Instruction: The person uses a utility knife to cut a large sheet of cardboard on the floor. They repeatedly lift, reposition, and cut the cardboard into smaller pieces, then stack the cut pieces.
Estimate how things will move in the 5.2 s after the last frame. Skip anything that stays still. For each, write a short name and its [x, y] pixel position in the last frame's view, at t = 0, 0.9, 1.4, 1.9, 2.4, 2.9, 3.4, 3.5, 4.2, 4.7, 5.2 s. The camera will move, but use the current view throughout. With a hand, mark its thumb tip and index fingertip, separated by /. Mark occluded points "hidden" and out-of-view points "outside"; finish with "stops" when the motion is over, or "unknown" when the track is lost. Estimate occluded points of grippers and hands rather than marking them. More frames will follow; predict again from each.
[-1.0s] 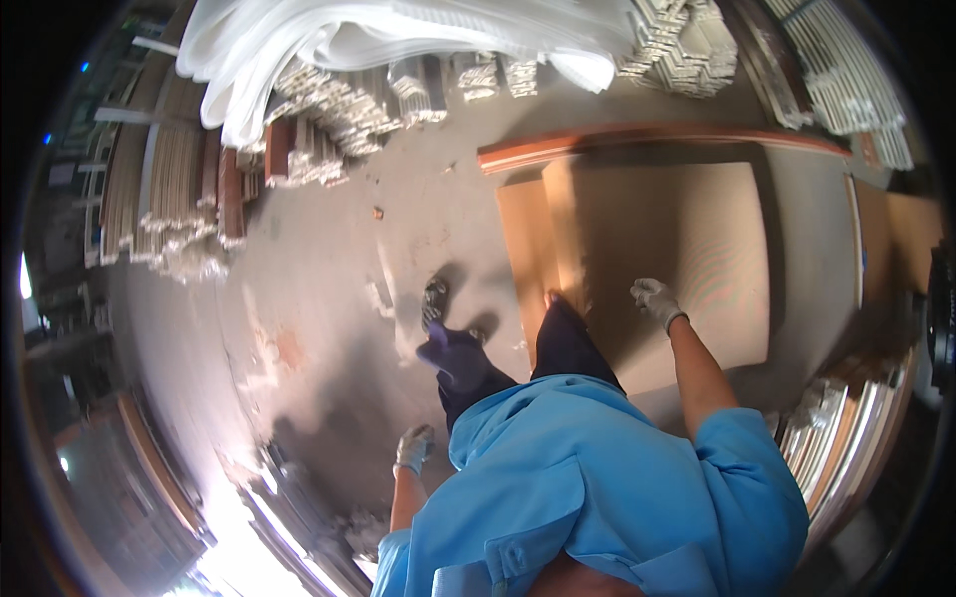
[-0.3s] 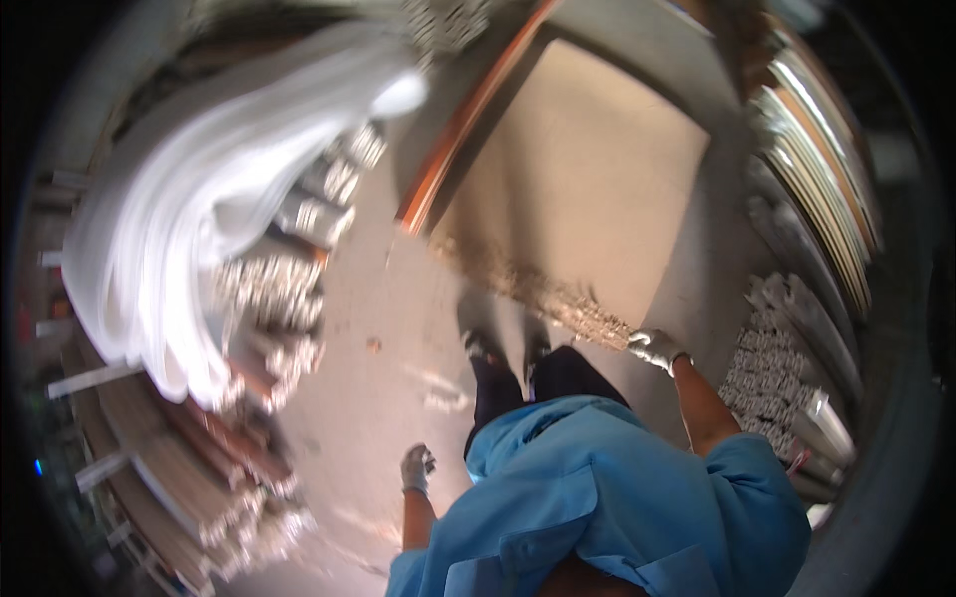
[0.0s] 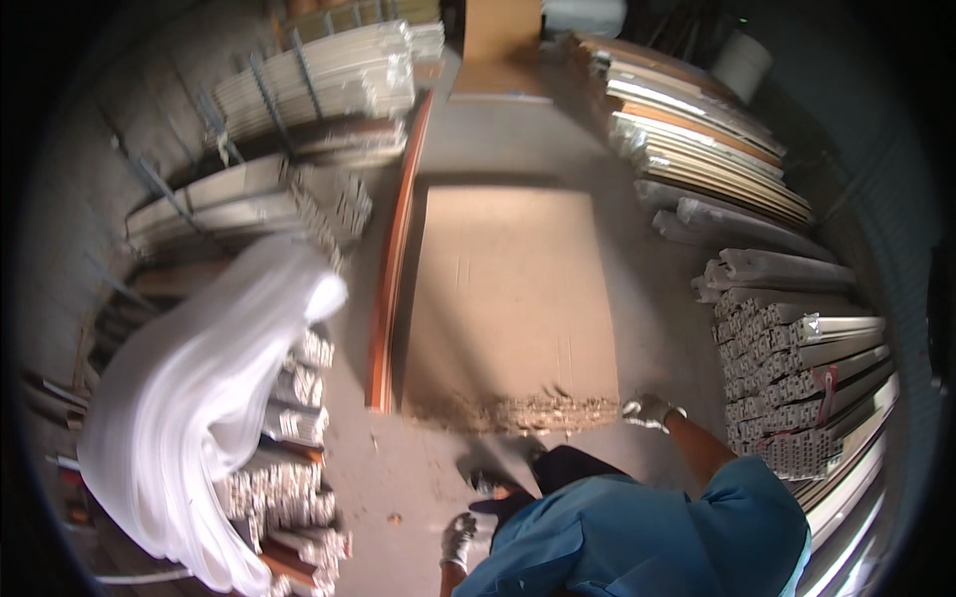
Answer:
left hand: [473, 524]/[471, 516] [482, 482]/[476, 474] [532, 443]/[525, 439] [587, 427]/[580, 429] [637, 281]/[632, 286] [628, 255]/[622, 260] [678, 257]/[674, 262] [679, 255]/[677, 257] [592, 280]/[586, 285] [574, 292]/[560, 294] [602, 324]/[584, 328]
right hand: [624, 422]/[625, 415] [649, 467]/[645, 462] [678, 458]/[675, 458] [728, 392]/[726, 391] [743, 322]/[742, 322] [727, 256]/[726, 256] [693, 209]/[689, 210] [692, 214]/[687, 217] [610, 197]/[608, 195] [581, 209]/[578, 209] [585, 177]/[581, 175]

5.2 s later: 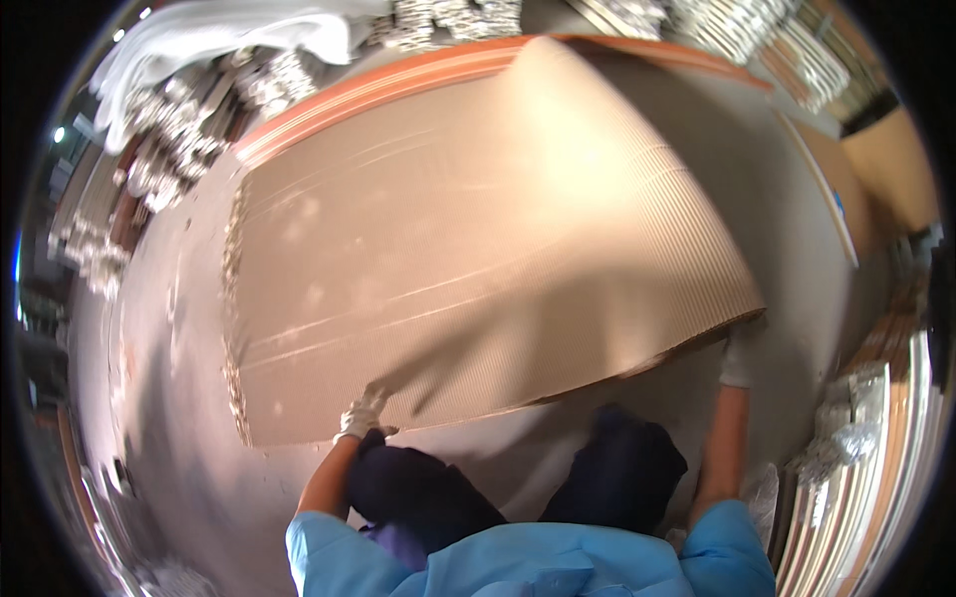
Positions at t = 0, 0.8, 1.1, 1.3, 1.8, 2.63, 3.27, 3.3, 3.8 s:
stack of corrugated cardboard sheets: [471, 254] [371, 289] [380, 294] [381, 294] [386, 299] [397, 293] [453, 275] stops
left hand: [394, 430]/[383, 392] [280, 398]/[287, 378] [301, 392]/[275, 365] [289, 393]/[284, 365] [248, 440]/[267, 446] [261, 441]/[275, 428] [319, 406]/[312, 392] [328, 404]/[314, 390] [382, 409]/[343, 379]
right hand: [737, 306]/[741, 298] [458, 306]/[490, 281] [525, 327]/[531, 336] [519, 324]/[531, 328] [523, 323]/[533, 322] [558, 316]/[552, 316] unknown

